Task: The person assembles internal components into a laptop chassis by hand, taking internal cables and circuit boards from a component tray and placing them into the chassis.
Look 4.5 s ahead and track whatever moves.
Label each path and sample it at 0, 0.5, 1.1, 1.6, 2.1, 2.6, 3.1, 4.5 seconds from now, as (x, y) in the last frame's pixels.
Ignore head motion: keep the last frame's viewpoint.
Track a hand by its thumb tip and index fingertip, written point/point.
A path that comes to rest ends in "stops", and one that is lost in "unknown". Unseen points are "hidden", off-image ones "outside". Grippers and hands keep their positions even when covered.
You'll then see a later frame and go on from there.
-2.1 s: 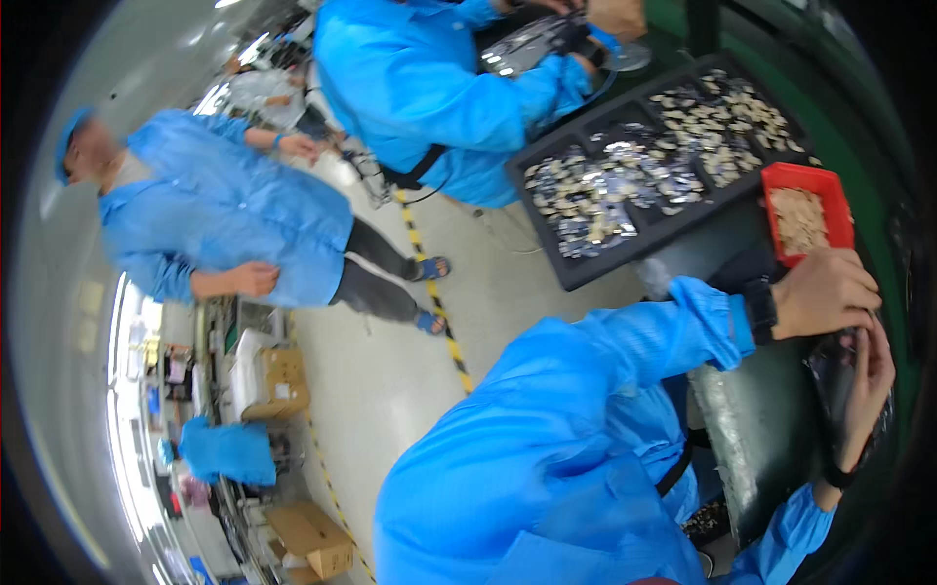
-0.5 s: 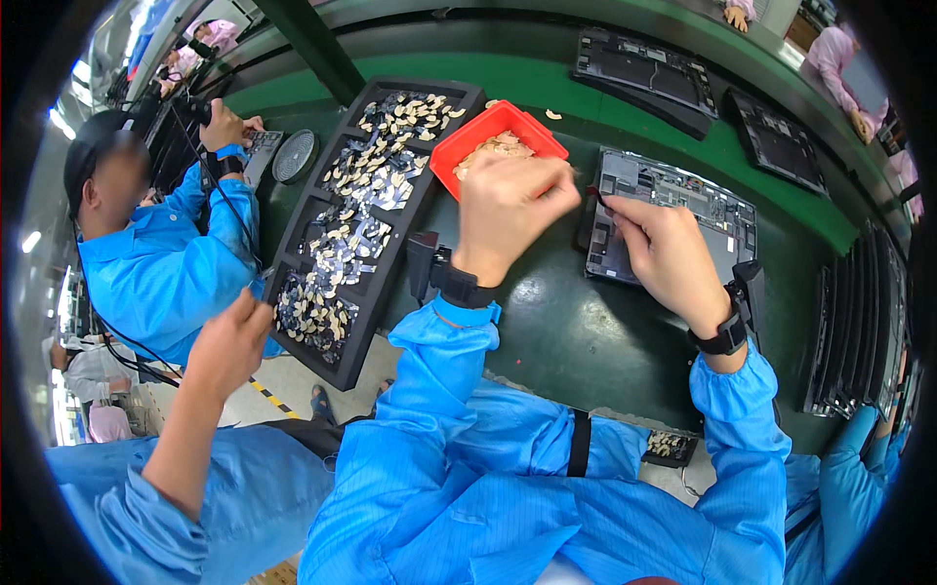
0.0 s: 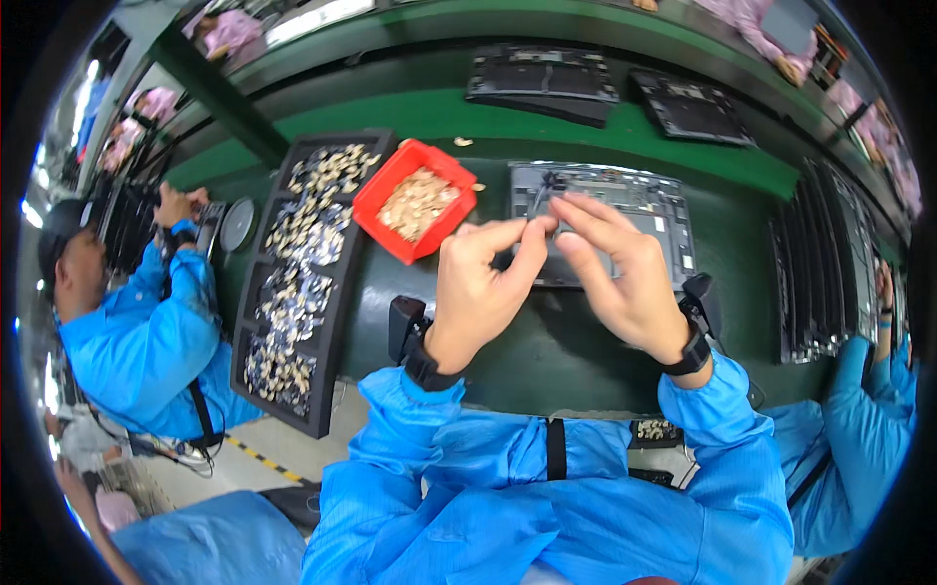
open laptop chassis: (600, 224) (607, 228) (563, 355) (563, 390) (567, 389) (567, 389) hidden (578, 382)
black flex cable with small board: (553, 227) (725, 294) (664, 357) (667, 348) (655, 357) (650, 358) (649, 358) (671, 349)
left hand: (540, 230)/(547, 224) (661, 247)/(654, 201) (603, 346)/(630, 313) (591, 388)/(620, 338) (599, 375)/(616, 345) (596, 377)/(611, 347) unknown
right hand: (566, 241)/(554, 212) (727, 279)/(715, 249) (648, 346)/(647, 339) (653, 335)/(653, 331) (640, 344)/(640, 343) (637, 344)/(635, 346) (636, 344)/(635, 346) (693, 338)/(684, 327)

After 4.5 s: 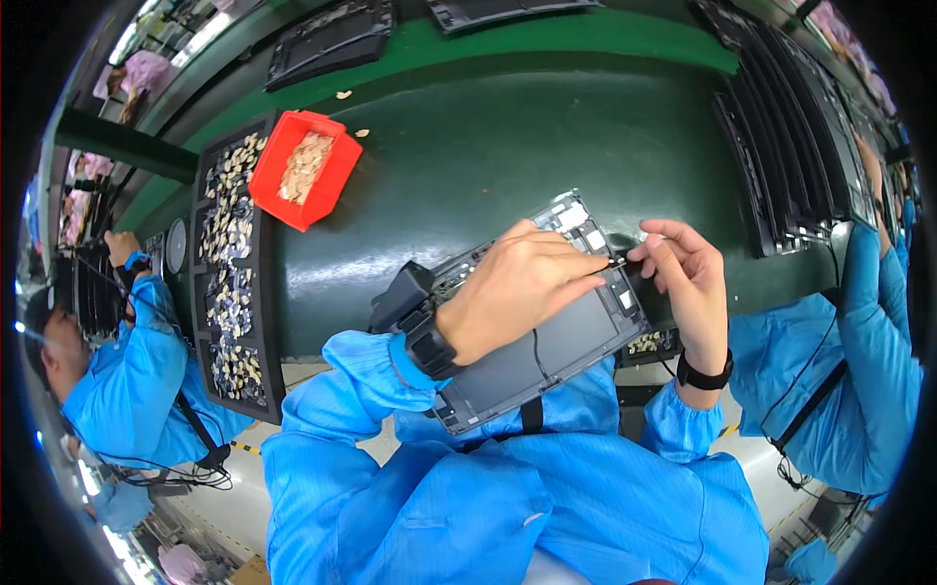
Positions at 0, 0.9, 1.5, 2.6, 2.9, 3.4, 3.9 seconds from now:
open laptop chassis: (524, 314) (513, 322) (508, 297) outside outside stops
open laptop chassis: (512, 9) (512, 9) (512, 9) (512, 9) (512, 9) (424, 5) outside
left hand: (595, 288)/(598, 268) (601, 292)/(606, 280) (583, 354)/(600, 291) (444, 321)/(446, 314) (451, 326)/(451, 317) (462, 325)/(457, 305) (323, 345)/(314, 336)
right hand: (643, 243)/(633, 232) (629, 263)/(621, 257) (615, 272)/(618, 262) outside outside outside (674, 9)/outside

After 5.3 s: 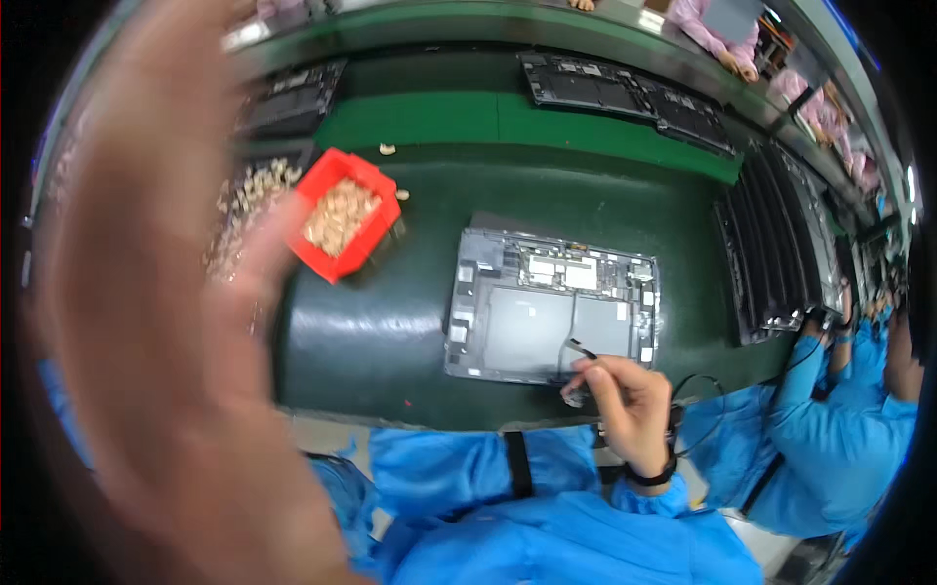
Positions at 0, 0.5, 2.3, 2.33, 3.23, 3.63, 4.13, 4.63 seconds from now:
black flex cable with small board: (581, 366) (586, 371) (527, 348) (532, 343) (533, 334) (538, 325) (523, 349) (517, 322)
left hand: (282, 187)/(136, 65) (239, 474)/(73, 335) (484, 343)/(483, 320) (483, 343)/(481, 318) (423, 296)/(413, 280) (510, 344)/(522, 316) (490, 342)/(494, 326) (498, 318)/(493, 316)
right hand: (588, 368)/(575, 368) (587, 374)/(572, 369) (532, 356)/(524, 331) (534, 354)/(525, 330) (543, 334)/(529, 319) (536, 338)/(521, 324) (525, 362)/(509, 354) (538, 329)/(526, 289)

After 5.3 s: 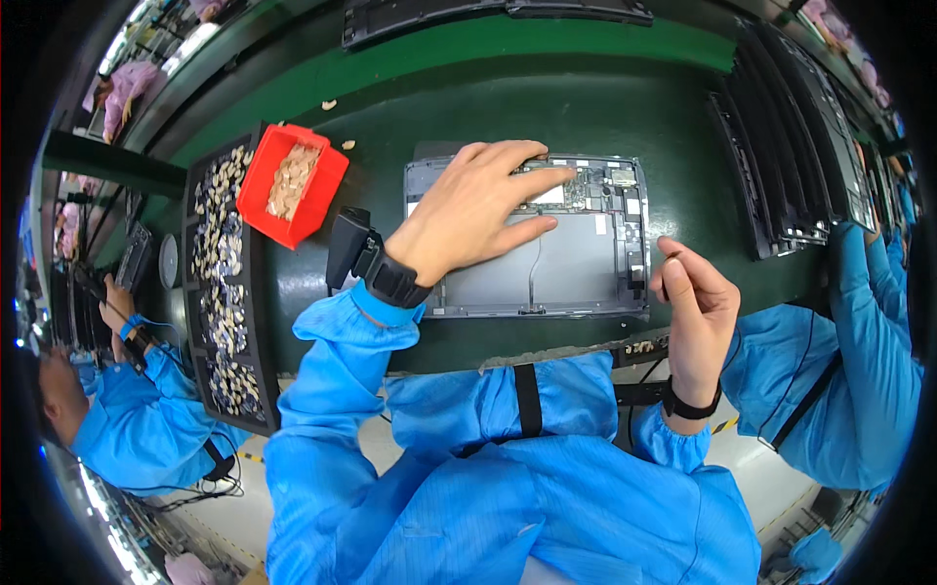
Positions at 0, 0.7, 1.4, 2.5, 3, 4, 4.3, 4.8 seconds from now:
open laptop chassis: (527, 237) (525, 307) hidden (524, 308) (521, 311) (554, 302) stops
black flex cable with small board: (660, 271) (589, 247) (584, 252) (585, 256) (584, 254) (634, 231) stops
dark foam sheet: (515, 224) (501, 282) hidden (501, 281) (500, 283) (515, 280) stops
left hand: (554, 225)/(564, 171) (547, 285)/(560, 246) unknown
right hand: (667, 266)/(658, 241) (591, 240)/(591, 237) (586, 241)/(588, 243) (584, 241)/(587, 244) (584, 240)/(586, 241) (651, 220)/(653, 201) (645, 221)/(645, 205) (644, 222)/(645, 206)

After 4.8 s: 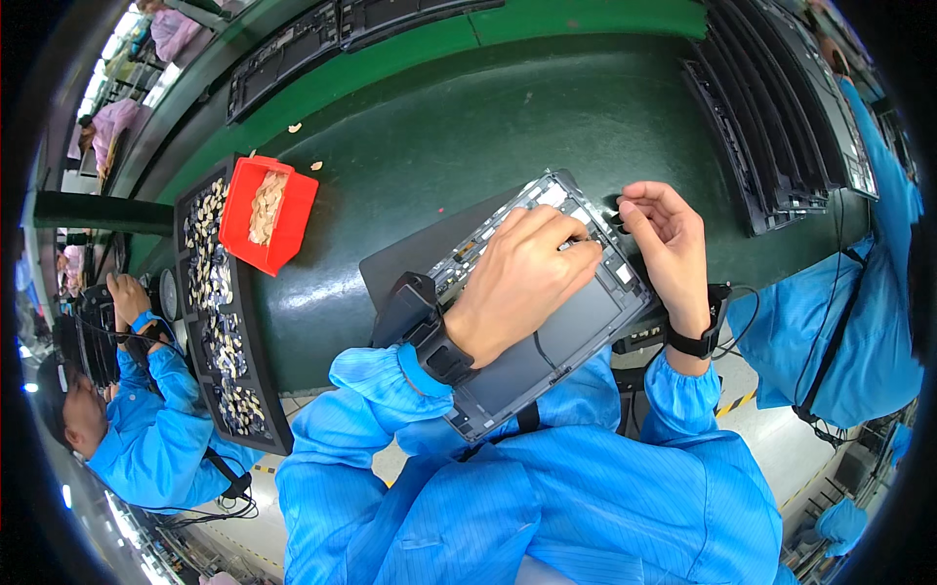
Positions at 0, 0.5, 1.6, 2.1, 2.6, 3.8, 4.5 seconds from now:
open laptop chassis: (527, 304) (504, 307) outside outside stops
open laptop chassis: (417, 18) (417, 18) (417, 18) (302, 40) (456, 55) (469, 213) (469, 213)
black flex cable with small board: hidden hidden hidden hidden hidden (429, 244) (458, 246)
dark foam sheet: (489, 285) (484, 281) outside hidden hidden hidden hidden
left hand: (589, 271)/(592, 254) (611, 292)/(597, 241) (427, 335)/(425, 323) (436, 336)/(431, 323) (384, 351)/(378, 344) (426, 286)/(414, 276) (456, 263)/(449, 247)
right hand: (622, 208)/(622, 191) (619, 224)/(615, 222) outside outside (636, 45)/(616, 10) (439, 261)/(426, 241) (477, 261)/(467, 204)

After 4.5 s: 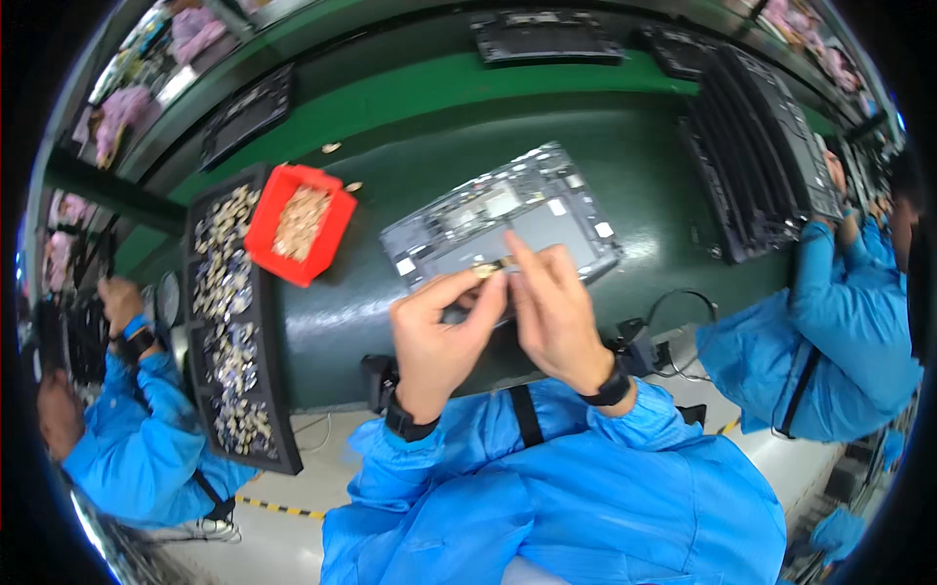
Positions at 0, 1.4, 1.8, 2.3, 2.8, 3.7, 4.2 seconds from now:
open laptop chassis: (501, 231) (501, 231) (501, 231) (501, 231) (501, 231) (508, 308) (503, 310)
black flex cable with small board: (498, 269) (484, 254) (479, 277) (416, 255) (465, 254) (576, 268) (571, 272)
left hand: (496, 284)/(490, 269) (312, 227)/(277, 190) (467, 294)/(464, 265) (342, 244)/(335, 233) (460, 272)/(463, 282) (534, 297)/(539, 265) (531, 306)/(535, 270)
right hand: (512, 284)/(510, 232) (478, 256)/(467, 236) (484, 286)/(470, 280) (442, 270)/(423, 259) (471, 252)/(452, 232) (568, 260)/(572, 258) (567, 269)/(569, 266)

